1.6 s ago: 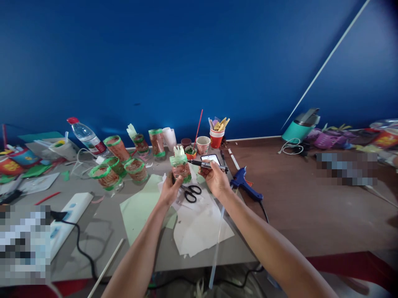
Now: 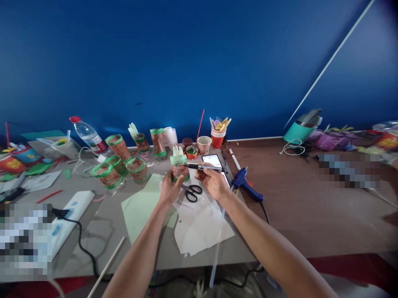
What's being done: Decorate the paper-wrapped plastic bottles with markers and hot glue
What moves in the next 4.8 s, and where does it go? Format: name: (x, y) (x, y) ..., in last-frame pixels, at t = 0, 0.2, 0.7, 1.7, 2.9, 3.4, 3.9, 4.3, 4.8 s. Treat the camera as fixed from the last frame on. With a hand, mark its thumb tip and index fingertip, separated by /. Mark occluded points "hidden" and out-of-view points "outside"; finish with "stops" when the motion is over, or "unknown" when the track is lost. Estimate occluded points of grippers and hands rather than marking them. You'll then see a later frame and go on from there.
black and white marker: (205, 167) (204, 167) (206, 166) (209, 164) stops
right hand: (203, 169)/(202, 165) (203, 168)/(202, 165) (209, 161)/(201, 163) stops

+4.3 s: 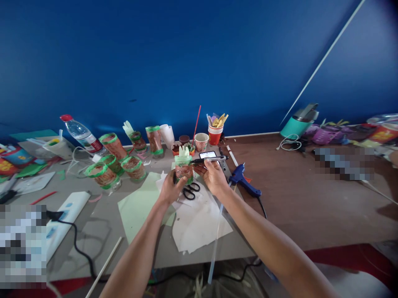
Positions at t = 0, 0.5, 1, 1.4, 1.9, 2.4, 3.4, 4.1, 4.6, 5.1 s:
short paper-wrapped bottle with green trim: (183, 167) (183, 167) (183, 167) (183, 167) (183, 168) (183, 167) (178, 166) (169, 163) stops
left hand: (186, 176)/(184, 171) (186, 175)/(183, 170) (186, 175)/(183, 170) (186, 175)/(183, 170) (186, 176)/(183, 171) (185, 175)/(183, 170) (182, 173)/(178, 169) (175, 172)/(169, 169) (174, 173)/(168, 168) (165, 170)/(162, 157)

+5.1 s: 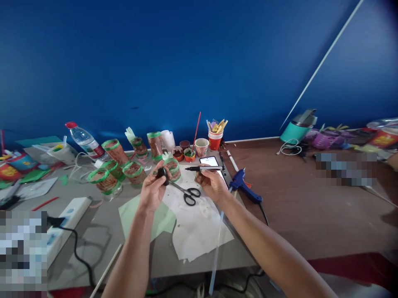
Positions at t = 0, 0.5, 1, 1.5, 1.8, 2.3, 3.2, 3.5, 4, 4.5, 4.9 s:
black and white marker: (205, 168) (203, 170) (202, 174) (199, 179) (197, 180) (199, 180) (202, 176) (206, 173) (204, 177) (197, 170) (197, 177)
black marker cap: (162, 173) (179, 180) (172, 174) (178, 179) (179, 180) (183, 182) (190, 181) (195, 176) (193, 182) (187, 167) (188, 172)
left hand: (166, 176)/(163, 163) (177, 178)/(176, 169) (168, 172)/(166, 171) (183, 180)/(182, 176) (183, 179)/(181, 177) (191, 185)/(190, 179) (196, 186)/(193, 175) (188, 181)/(188, 176) (160, 174)/(161, 173) (172, 176)/(163, 167) (175, 175)/(165, 166)
right hand: (201, 171)/(203, 167) (200, 174)/(199, 169) (195, 178)/(194, 167) (189, 184)/(188, 177) (200, 173)/(192, 173) (201, 170)/(194, 177) (206, 165)/(202, 174) (216, 160)/(210, 167) (212, 161)/(204, 168) (206, 166)/(203, 169) (194, 178)/(191, 175)

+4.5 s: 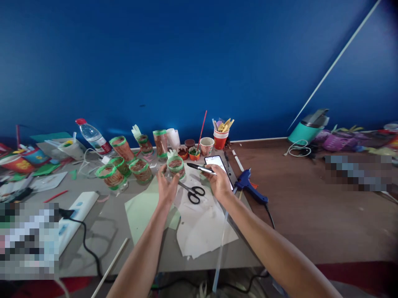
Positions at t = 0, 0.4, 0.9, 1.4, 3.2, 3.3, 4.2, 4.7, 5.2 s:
short paper-wrapped bottle with green trim: (176, 167) (176, 166) (177, 166) (178, 165) (157, 142) (156, 142) (143, 131) (137, 127) (135, 126)
black and white marker: (203, 169) (201, 176) (196, 178) (191, 177) stops
black marker cap: (193, 166) (193, 170) (189, 172) stops
right hand: (212, 165)/(209, 168) (199, 177)/(196, 174) (194, 186)/(191, 179) (190, 192)/(189, 185) (188, 192)/(188, 189) stops

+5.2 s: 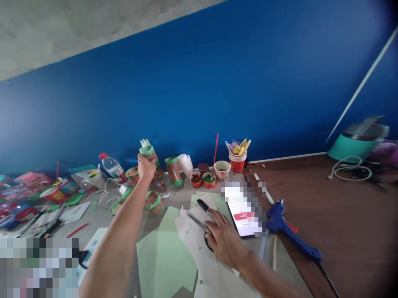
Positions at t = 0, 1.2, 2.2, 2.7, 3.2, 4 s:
short paper-wrapped bottle with green trim: (149, 156) (150, 154) (158, 175) (155, 182) stops
tall paper-wrapped bottle with green trim: (159, 175) (159, 175) (159, 175) (159, 175) (159, 170) (161, 161)
left hand: (154, 161)/(142, 154) (156, 162)/(142, 153) (158, 185)/(156, 178) (148, 175)/(149, 170) (150, 172)/(153, 170) (135, 151)/(135, 147)

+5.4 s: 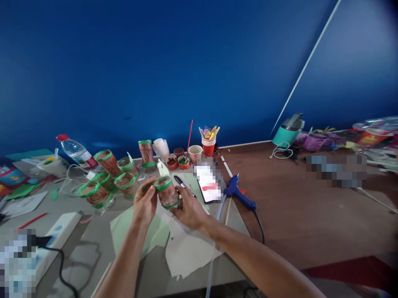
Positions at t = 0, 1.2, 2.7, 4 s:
slim dark pen: hidden (216, 164) (217, 171) (199, 183)
left hand: (153, 185)/(151, 179) (162, 190)/(162, 188) (172, 191)/(171, 186) (173, 199)/(162, 180)
right hand: (172, 210)/(175, 187) (218, 173)/(214, 174) (224, 178)/(222, 178) (183, 192)/(179, 179)

